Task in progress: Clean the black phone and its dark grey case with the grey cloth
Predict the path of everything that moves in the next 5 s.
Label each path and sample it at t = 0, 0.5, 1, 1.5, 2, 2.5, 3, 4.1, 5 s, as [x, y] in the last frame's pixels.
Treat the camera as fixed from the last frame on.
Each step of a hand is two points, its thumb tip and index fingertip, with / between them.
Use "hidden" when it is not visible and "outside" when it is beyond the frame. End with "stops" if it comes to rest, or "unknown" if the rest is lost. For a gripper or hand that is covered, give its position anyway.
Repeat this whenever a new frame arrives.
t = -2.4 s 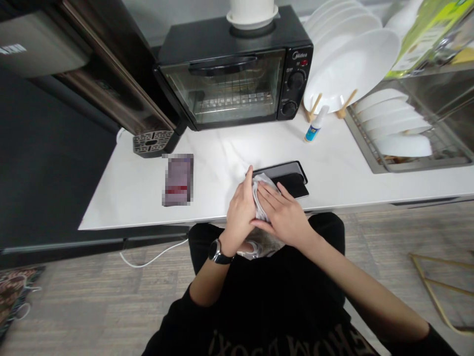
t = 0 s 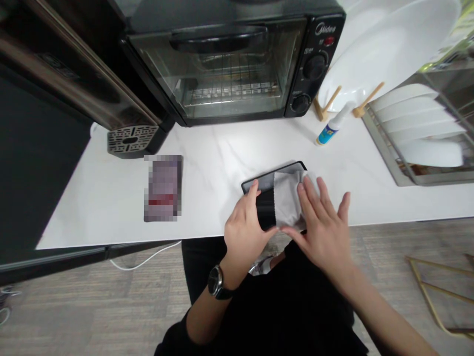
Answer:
black phone: [270, 206] [265, 208] [289, 199] [291, 196] [299, 193] [289, 198] [273, 202] [290, 199] [262, 211]
grey cloth: [290, 198] [281, 201] [269, 214] [268, 217] [273, 204] [267, 209] [297, 196] [266, 208] [277, 202]
left hand: [274, 214]/[256, 181] [273, 211]/[257, 180] [266, 209]/[258, 182] [263, 209]/[258, 182] [273, 212]/[256, 181] [265, 208]/[258, 181] [279, 214]/[261, 183] [265, 208]/[256, 180] [272, 211]/[254, 179]
right hand: [277, 228]/[292, 188] [268, 233]/[279, 193] [257, 249]/[266, 206] [260, 248]/[265, 207] [258, 241]/[273, 197] [253, 247]/[264, 203] [285, 224]/[297, 186] [259, 243]/[264, 202] [273, 226]/[279, 192]

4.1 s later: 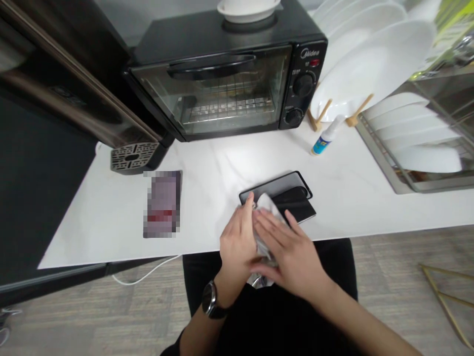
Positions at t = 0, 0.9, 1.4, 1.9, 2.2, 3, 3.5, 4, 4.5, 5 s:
black phone: [287, 212] [259, 225] [274, 222] [263, 213] [269, 198] [275, 205] [283, 204] [277, 211] [278, 198] [269, 199]
dark grey phone case: [275, 187] [275, 187] [275, 187] [259, 193] [275, 205] [274, 218] [283, 216] [278, 224] hidden hidden
grey cloth: [265, 220] [276, 213] [297, 183] [269, 158] [269, 158] [269, 158] [269, 158] [261, 161] [258, 203] [275, 214]
left hand: [263, 222]/[253, 194] [270, 224]/[251, 192] [273, 240]/[256, 214] [252, 233]/[250, 210] [261, 210]/[264, 196] [264, 221]/[274, 196] [269, 222]/[283, 197] [258, 235]/[244, 188] [262, 228]/[239, 184] [264, 230]/[244, 186]
right hand: [257, 258]/[261, 215] [272, 240]/[277, 204] [297, 174]/[287, 166] [297, 214]/[293, 179] [296, 213]/[301, 169] [294, 222]/[290, 182] [295, 220]/[288, 184] [268, 167]/[262, 163] [253, 257]/[250, 215] [263, 249]/[260, 214]

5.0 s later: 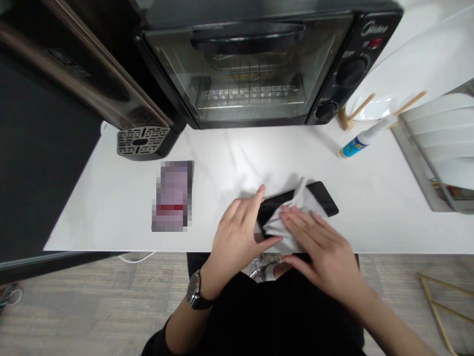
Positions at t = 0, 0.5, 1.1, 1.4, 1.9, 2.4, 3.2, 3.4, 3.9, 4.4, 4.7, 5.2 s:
black phone: [290, 203] [288, 205] [292, 210] [300, 200] [300, 201] [292, 211] [292, 213] [291, 212] [303, 207] [302, 208] [322, 194] [322, 189]
dark grey phone case: hidden hidden hidden hidden hidden hidden hidden hidden hidden [300, 211] [315, 206] [299, 210]
grey cloth: [293, 218] [306, 214] [313, 190] [284, 211] [281, 211] [314, 194] [295, 206] [304, 197] [274, 209] [322, 189] [291, 196] [303, 198]
left hand: [280, 234]/[265, 185] [280, 235]/[262, 183] [281, 235]/[264, 183] [278, 230]/[266, 183] [277, 229]/[262, 182] [277, 231]/[262, 180] [276, 229]/[264, 180] [275, 230]/[263, 180] [267, 224]/[269, 187] [273, 215]/[270, 197] [275, 218]/[273, 201] [276, 213]/[272, 201]
right hand: [279, 254]/[279, 217] [288, 248]/[292, 208] [290, 229]/[299, 192] [273, 262]/[274, 218] [269, 251]/[273, 212] [280, 238]/[289, 199] [276, 247]/[286, 205] [276, 237]/[297, 198] [270, 248]/[264, 223] [323, 198]/[319, 188] [290, 226]/[279, 202] [307, 235]/[296, 219]

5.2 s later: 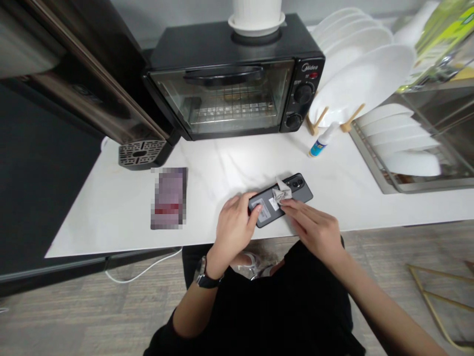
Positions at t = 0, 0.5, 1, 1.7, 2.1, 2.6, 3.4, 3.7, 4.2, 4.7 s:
black phone: [294, 183] [291, 182] [286, 177] [284, 183] [281, 208] [282, 209] [281, 206] [281, 206] [282, 200] [287, 197]
grey cloth: [281, 193] [268, 207] [286, 198] [299, 187] [289, 193] [288, 189] [294, 186] [284, 194] [295, 180] [260, 207]
left hand: [259, 206]/[256, 197] [259, 206]/[254, 198] [258, 204]/[255, 193] [256, 207]/[254, 197] [269, 234]/[278, 220] [271, 229]/[263, 193] [272, 229]/[263, 193] [272, 227]/[264, 192] [270, 224]/[263, 189] [263, 219]/[262, 189]
right hand: [285, 222]/[275, 208] [275, 204]/[271, 199] [280, 211]/[275, 207] [300, 190]/[299, 188] [300, 198]/[294, 193] [275, 223]/[276, 197] [279, 223]/[287, 193] [275, 231]/[277, 200] [274, 223]/[283, 190] [257, 249]/[260, 209]

